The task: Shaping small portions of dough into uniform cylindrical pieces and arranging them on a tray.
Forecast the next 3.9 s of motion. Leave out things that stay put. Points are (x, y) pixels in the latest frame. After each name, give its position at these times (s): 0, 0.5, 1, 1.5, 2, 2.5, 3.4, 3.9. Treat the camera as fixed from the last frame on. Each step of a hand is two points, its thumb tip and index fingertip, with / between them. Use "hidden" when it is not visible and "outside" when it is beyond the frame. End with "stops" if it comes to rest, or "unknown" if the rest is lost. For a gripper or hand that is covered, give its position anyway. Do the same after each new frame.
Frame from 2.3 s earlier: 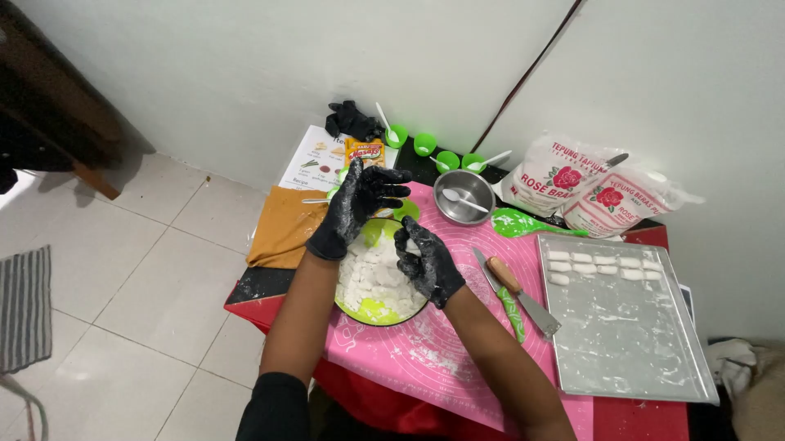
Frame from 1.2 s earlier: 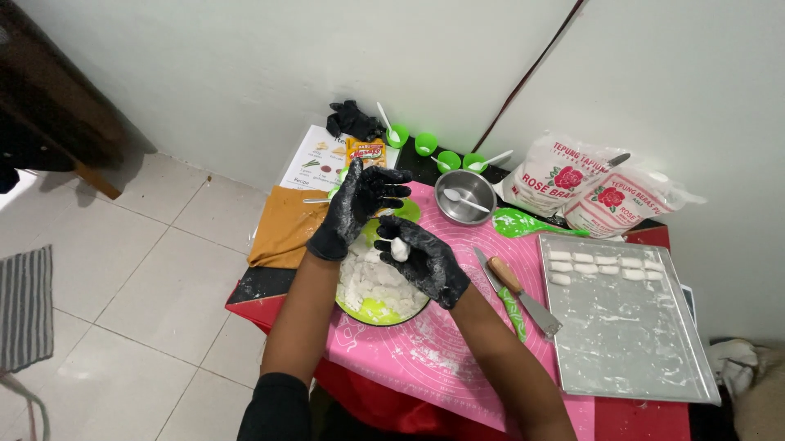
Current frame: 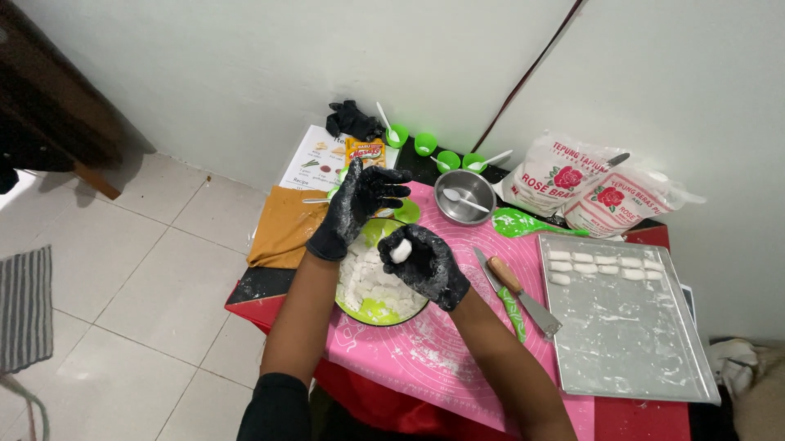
small white dough piece: (401, 251) (408, 253) (401, 247) (395, 240) (414, 253) (402, 246) (427, 229) (429, 227)
left hand: (356, 160)/(400, 173) (356, 162)/(399, 175) (356, 162)/(399, 175) (357, 163)/(399, 176) (357, 163)/(399, 175) (358, 162)/(400, 175) (429, 240)/(434, 221) (425, 234)/(429, 219)
right hand: (413, 233)/(396, 233) (401, 228)/(393, 239) (412, 223)/(428, 254) (393, 232)/(390, 218) (410, 217)/(410, 243) (408, 243)/(393, 230) (424, 230)/(426, 209) (425, 235)/(429, 215)

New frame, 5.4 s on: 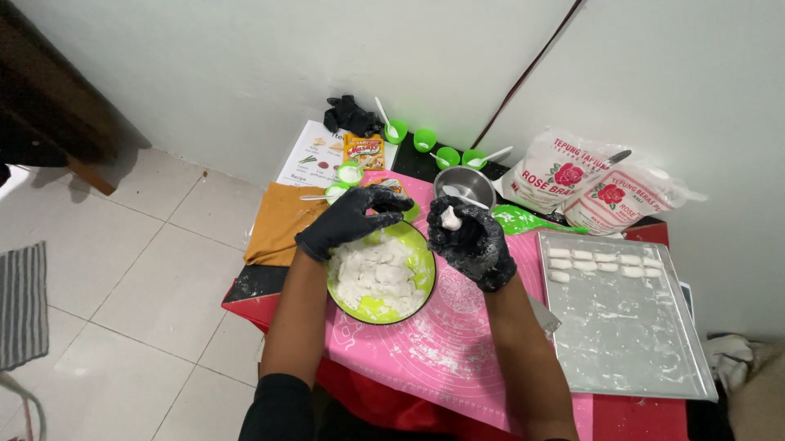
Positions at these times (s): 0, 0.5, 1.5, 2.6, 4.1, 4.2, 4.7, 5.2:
small white dough piece: (450, 219) (443, 228) (429, 244) (419, 240) (418, 241) (429, 244) hidden hidden
right hand: (454, 201)/(438, 201) (443, 206)/(452, 239) (420, 212)/(423, 235) (419, 225)/(415, 223) (421, 222)/(411, 232) (424, 221)/(423, 238) (433, 212)/(441, 235) (437, 205)/(442, 242)

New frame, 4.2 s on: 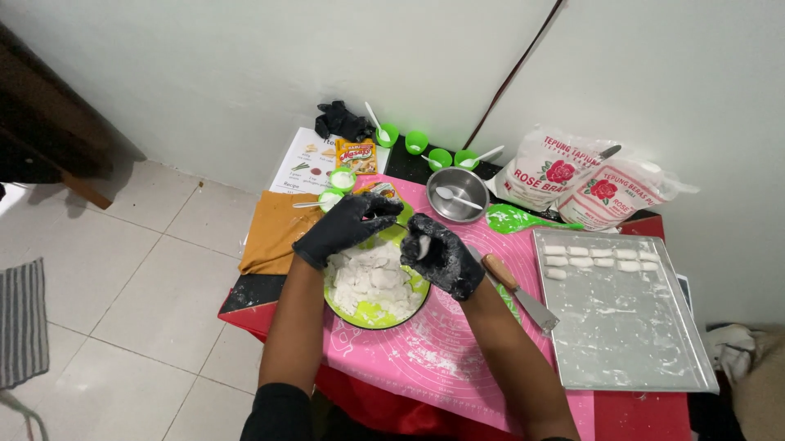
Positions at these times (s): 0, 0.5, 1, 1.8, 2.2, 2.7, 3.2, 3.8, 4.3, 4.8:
small white dough piece: (423, 246) hidden hidden hidden (405, 242) (397, 239) (413, 236) (411, 231) stops
left hand: (398, 218)/(402, 208) (396, 219)/(401, 208) (399, 218)/(401, 208) (397, 216)/(401, 205) (399, 215)/(401, 203) (399, 230)/(407, 214) (406, 244)/(413, 228) (404, 238)/(409, 223) stops
right hand: (417, 223)/(416, 241) (426, 214)/(434, 238) (430, 207)/(437, 244) (420, 212)/(422, 246) (411, 236)/(398, 219) (393, 247)/(396, 222) (412, 240)/(419, 223) (406, 240)/(412, 218) (407, 237)/(411, 220) (412, 231)/(413, 219)

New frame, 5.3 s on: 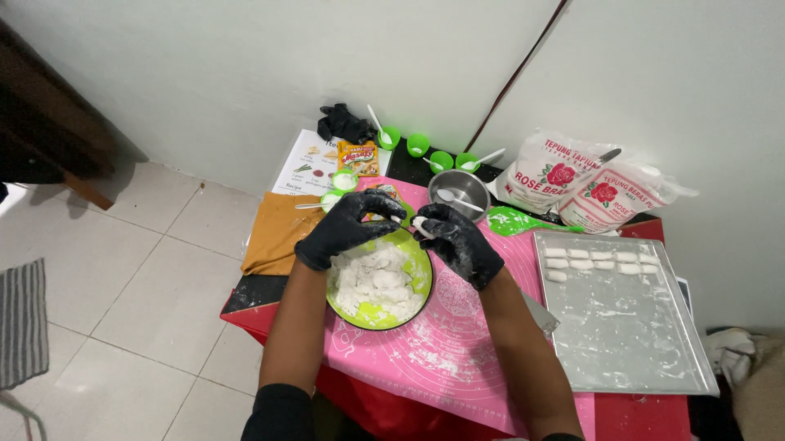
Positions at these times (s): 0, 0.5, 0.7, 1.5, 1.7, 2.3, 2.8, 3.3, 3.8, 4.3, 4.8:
small white dough piece: (421, 225) (443, 225) (449, 225) (434, 231) (424, 242) (416, 247) (409, 251) (414, 244) (427, 225) (433, 220) (443, 224)
left hand: (400, 225)/(403, 214) (396, 235)/(394, 235) (395, 226)/(396, 223) (397, 221)/(399, 214) stops
right hand: (422, 222)/(422, 213) (444, 205)/(440, 206) (451, 205)/(440, 203) (420, 238)/(422, 223) (410, 250)/(415, 238) (396, 250)/(393, 239) (391, 261)/(389, 244) (397, 249)/(399, 232) (427, 216)/(420, 202) (431, 214)/(418, 199) (457, 215)/(427, 203)

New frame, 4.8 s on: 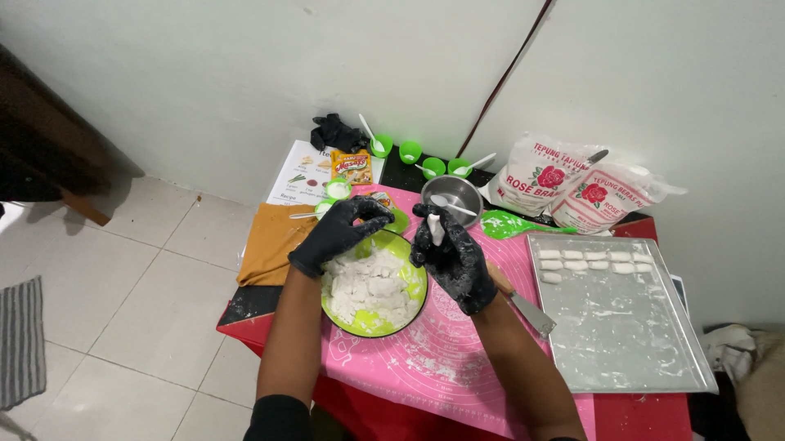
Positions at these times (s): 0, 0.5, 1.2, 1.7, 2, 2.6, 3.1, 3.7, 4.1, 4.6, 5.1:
small white dough piece: (435, 229) (444, 240) (435, 243) (416, 246) (424, 242) (431, 245) (433, 245) (436, 245) (449, 252) (464, 260) (474, 284)
left hand: (387, 221)/(390, 216) (387, 220)/(390, 216) (389, 225)/(392, 218) (387, 222)/(391, 218) (388, 222)/(393, 218) (390, 227)/(395, 220) (364, 201)/(384, 199) (371, 203)/(386, 200) (366, 198)/(387, 196) (389, 216)/(397, 175) (510, 297)/(510, 283)
right hand: (449, 220)/(419, 209) (448, 224)/(431, 224) (424, 246)/(416, 237) (417, 242)/(405, 236) (423, 234)/(410, 225) (432, 231)/(426, 226) (458, 214)/(472, 246) (440, 230)/(431, 219) (459, 216)/(469, 250) (484, 225)/(459, 227) (478, 259)/(460, 246)

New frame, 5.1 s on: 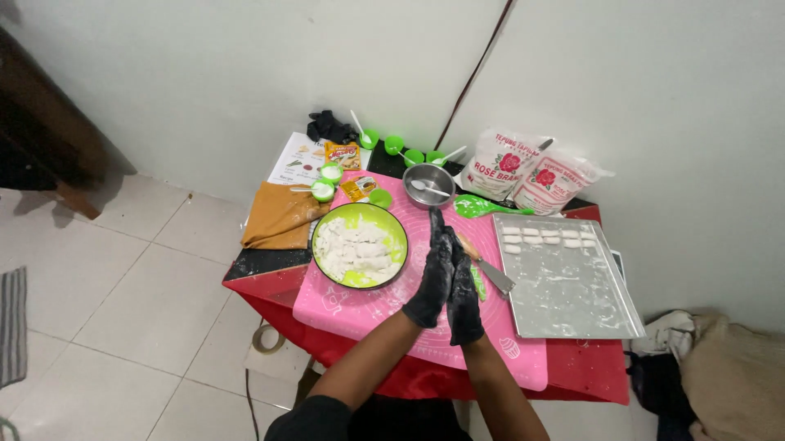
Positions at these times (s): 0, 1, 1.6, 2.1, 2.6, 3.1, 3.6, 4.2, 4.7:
small white dough piece: (431, 227) (450, 266) (433, 265) hidden hidden hidden (431, 263) (428, 261) (425, 259)
left hand: (459, 230)/(461, 224) (438, 234)/(456, 222) (409, 234)/(441, 226) (454, 246)/(438, 213) (400, 238)/(437, 228) (401, 230)/(428, 216) (396, 236)/(437, 229) (381, 279)/(388, 235) (385, 232)/(428, 221)
right hand: (439, 216)/(423, 207) (436, 231)/(426, 223) (434, 227)/(432, 216) (398, 261)/(403, 209) (401, 257)/(410, 202) (403, 269)/(400, 213) (435, 233)/(438, 191) (392, 281)/(391, 222) (434, 256)/(440, 234)

